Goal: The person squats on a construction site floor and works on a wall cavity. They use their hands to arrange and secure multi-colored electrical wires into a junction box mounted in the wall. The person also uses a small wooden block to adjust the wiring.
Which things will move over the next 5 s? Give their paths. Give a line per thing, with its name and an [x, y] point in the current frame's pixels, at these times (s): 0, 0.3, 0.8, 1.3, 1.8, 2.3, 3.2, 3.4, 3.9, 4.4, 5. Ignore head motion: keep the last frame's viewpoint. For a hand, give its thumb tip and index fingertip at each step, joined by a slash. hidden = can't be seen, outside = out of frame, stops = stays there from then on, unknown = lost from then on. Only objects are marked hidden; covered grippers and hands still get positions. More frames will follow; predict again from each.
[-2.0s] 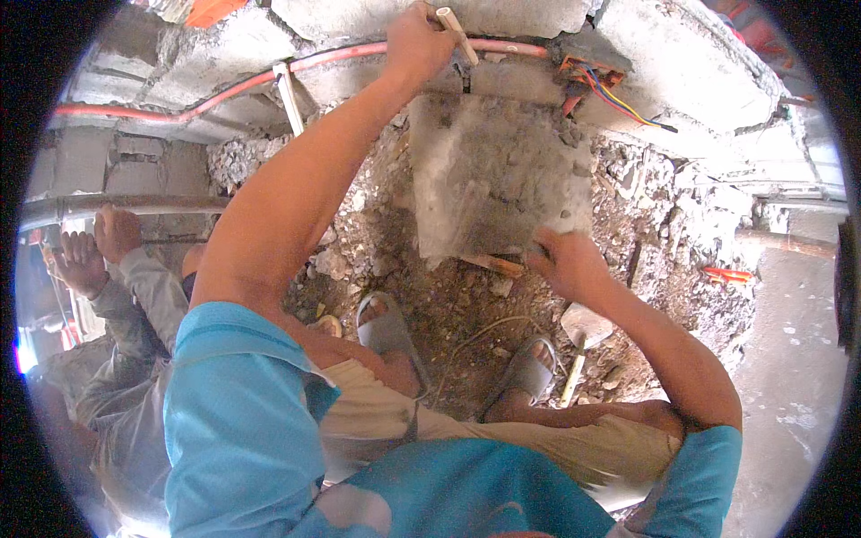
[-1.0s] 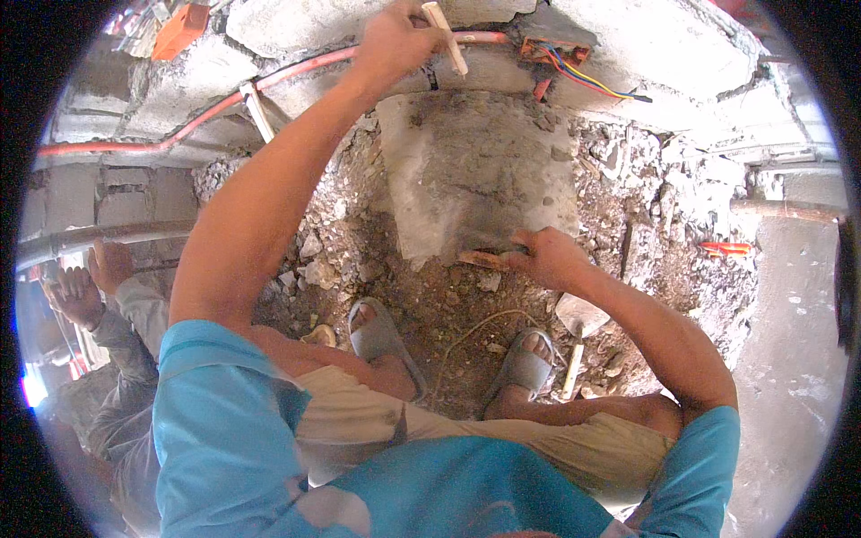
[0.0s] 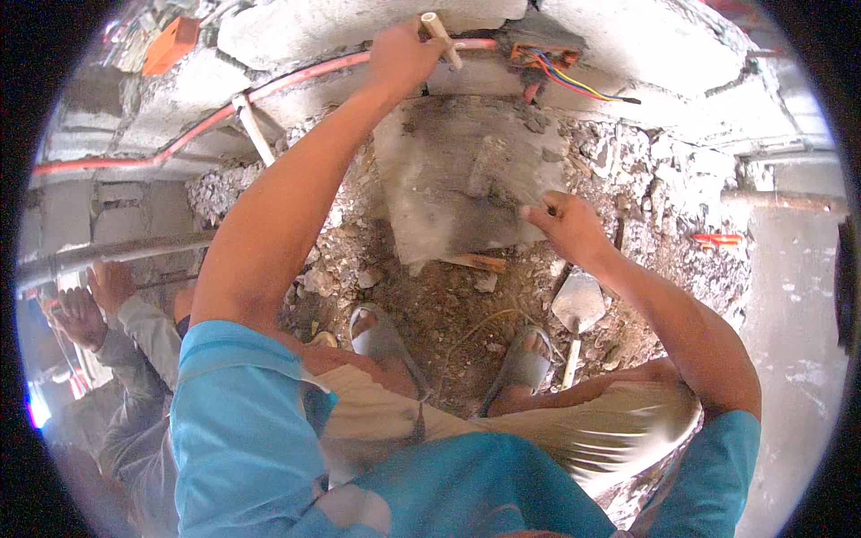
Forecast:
hammer with pale handle: [527, 199] [513, 201] [566, 158] [548, 126] [545, 106] [532, 96] [540, 89] [528, 136] [515, 147] [529, 149] [550, 87]
left hand: [451, 42]/[433, 34] [459, 40]/[437, 35] [463, 41]/[441, 33] [479, 42]/[456, 28] [484, 38]/[462, 27] [480, 40]/[456, 30] [493, 38]/[473, 23] [482, 38]/[458, 28] [474, 39]/[452, 28] [481, 35]/[459, 24] [487, 25]/[468, 21]
right hand: [525, 213]/[546, 221] [502, 201]/[518, 214] [567, 170]/[579, 154] [542, 138]/[559, 118] [543, 113]/[551, 96] [529, 103]/[538, 86] [535, 88]/[542, 76] [525, 144]/[538, 125] [510, 167]/[520, 137] [533, 151]/[541, 131] [535, 109]/[554, 96]

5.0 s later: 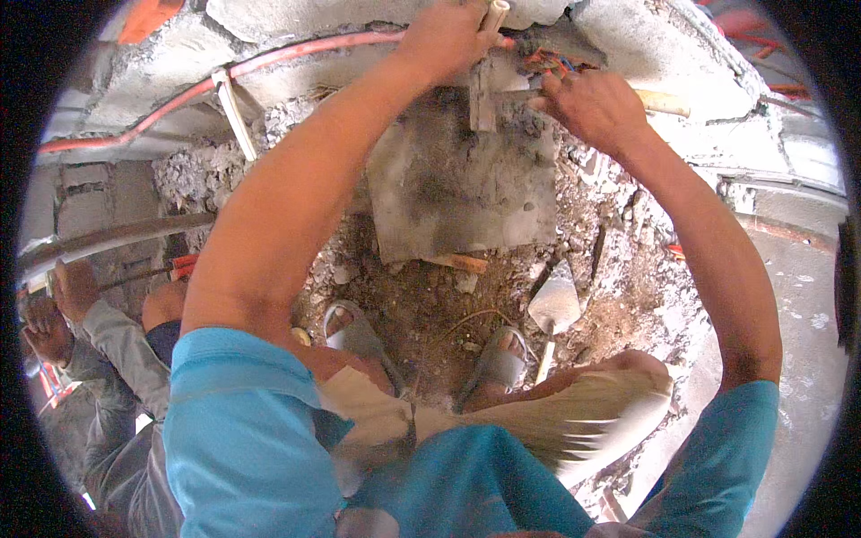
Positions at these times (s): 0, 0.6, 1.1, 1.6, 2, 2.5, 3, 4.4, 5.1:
hammer with pale handle: [554, 97] [526, 140] [511, 136] [509, 137] [522, 232] [555, 241] [553, 146] [450, 335] [453, 330]
left hand: [500, 23]/[477, 15] [488, 26]/[463, 20] [486, 28]/[468, 19] [484, 28]/[463, 20] [492, 36]/[458, 32] [470, 48]/[450, 41] [476, 41]/[454, 32] [502, 81]/[504, 88] [512, 42]/[514, 57]
right hand: [536, 117]/[557, 105] [512, 150]/[537, 136] [499, 153]/[523, 138] [487, 151]/[512, 131] [501, 244]/[526, 231] [534, 242]/[555, 239] [534, 146]/[557, 136] [430, 340]/[442, 334] [437, 335]/[438, 325]

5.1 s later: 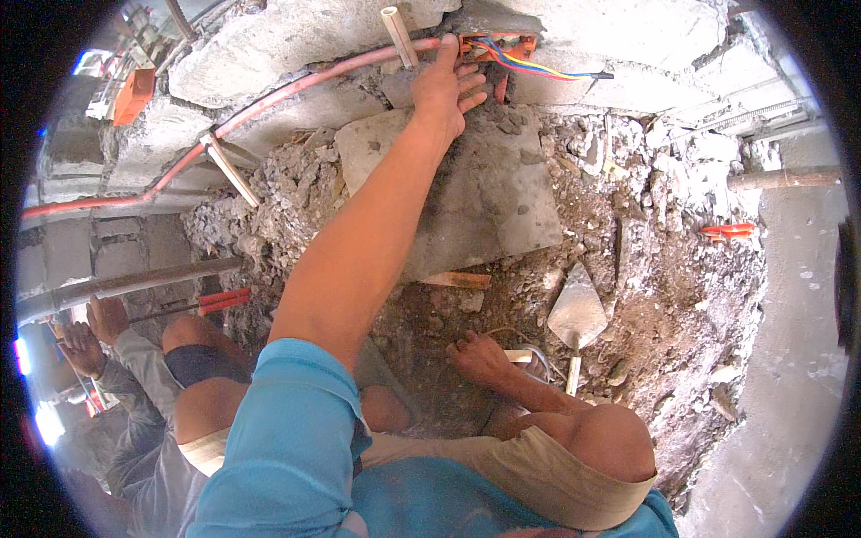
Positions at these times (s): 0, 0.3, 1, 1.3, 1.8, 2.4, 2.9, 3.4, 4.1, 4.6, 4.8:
left hand: [449, 40]/[467, 55] [449, 34]/[464, 55] [447, 28]/[462, 49] [453, 24]/[461, 46] [454, 21]/[466, 44] [485, 9]/[463, 41] [462, 4]/[461, 36] [461, 54]/[470, 69] [472, 56]/[461, 63] [462, 58]/[453, 71] [459, 56]/[449, 68]
right hand: [456, 359]/[457, 349] [465, 364]/[455, 349] [467, 364]/[467, 346] [467, 364]/[467, 346] [469, 365]/[472, 346] [477, 362]/[482, 346] [469, 361]/[472, 343] [476, 361]/[477, 343] [572, 68]/[571, 61] [530, 55]/[562, 53] [529, 54]/[558, 50]

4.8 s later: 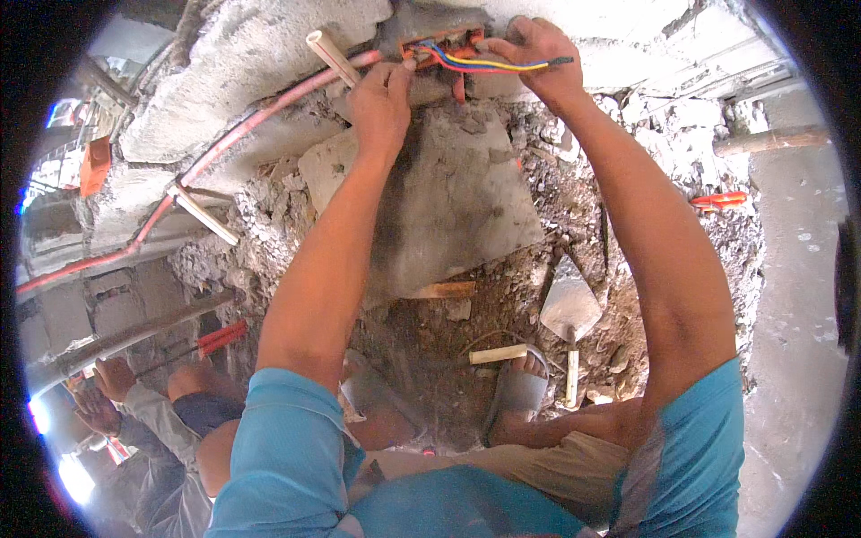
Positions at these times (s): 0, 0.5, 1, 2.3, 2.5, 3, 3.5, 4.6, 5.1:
left hand: [408, 63]/[401, 77] [409, 61]/[398, 75] [446, 90]/[447, 107] [467, 59]/[452, 64] [471, 80]/[453, 100] [465, 60]/[442, 77] [436, 71]/[419, 81] [445, 68]/[437, 87] [404, 138]/[376, 150]
right hand: [483, 48]/[515, 38] [483, 41]/[520, 41] [488, 39]/[525, 45] [479, 45]/[510, 43] [487, 42]/[522, 44] [483, 40]/[521, 44] [477, 40]/[517, 43] [502, 47]/[541, 51] [513, 99]/[520, 92]

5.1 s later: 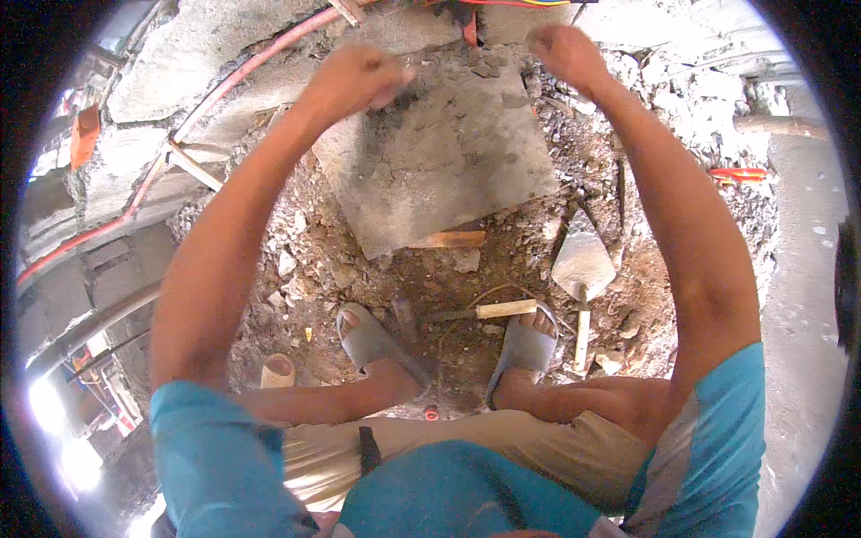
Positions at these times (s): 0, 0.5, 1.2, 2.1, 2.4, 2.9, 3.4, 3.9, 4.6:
left hand: [411, 75]/[381, 89] [263, 362]/[255, 307] [236, 380]/[214, 311] [260, 403]/[227, 334] [252, 396]/[224, 327] [260, 399]/[234, 326] [242, 372]/[222, 312] [245, 377]/[228, 308] [259, 335]/[252, 273]
right hand: [529, 45]/[537, 40] [525, 112]/[523, 94] [480, 62]/[464, 43] [462, 65]/[466, 51] [468, 77]/[471, 62] [489, 93]/[477, 59] [497, 103]/[472, 71] [508, 96]/[489, 80] [501, 105]/[490, 95]

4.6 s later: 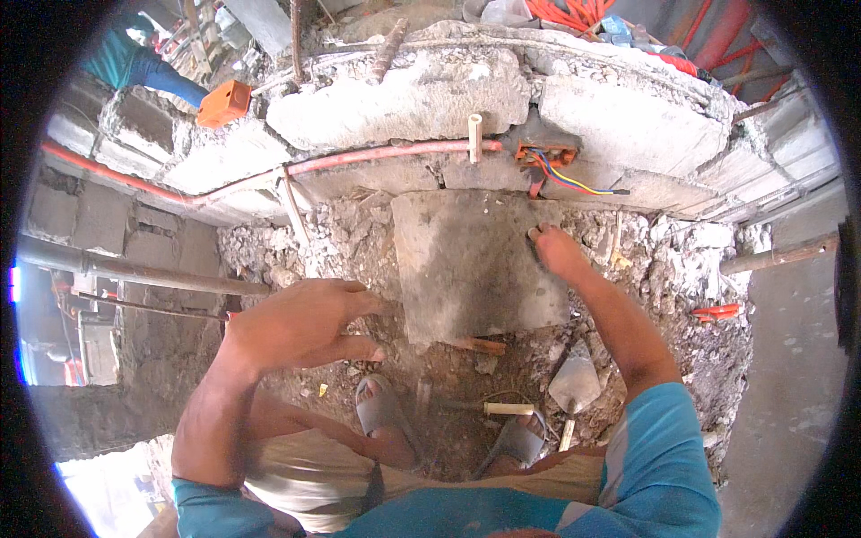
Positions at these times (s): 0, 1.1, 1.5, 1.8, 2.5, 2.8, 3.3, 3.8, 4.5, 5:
left hand: [380, 354]/[379, 311] [524, 180]/[526, 183] [530, 167]/[531, 175] [521, 164]/[523, 170] [519, 163]/[517, 163] [526, 164]/[523, 164] [518, 164]/[515, 161] [511, 188]/[507, 185] [362, 437]/[373, 404] [350, 424]/[360, 403]
right hand: [543, 247]/[536, 237] [521, 172]/[525, 170] [536, 169]/[540, 162] [533, 165]/[537, 159] [527, 166]/[523, 165] [528, 169]/[527, 168] [529, 163]/[523, 165] [521, 165]/[517, 166] [535, 167]/[531, 170] [534, 169]/[532, 166]

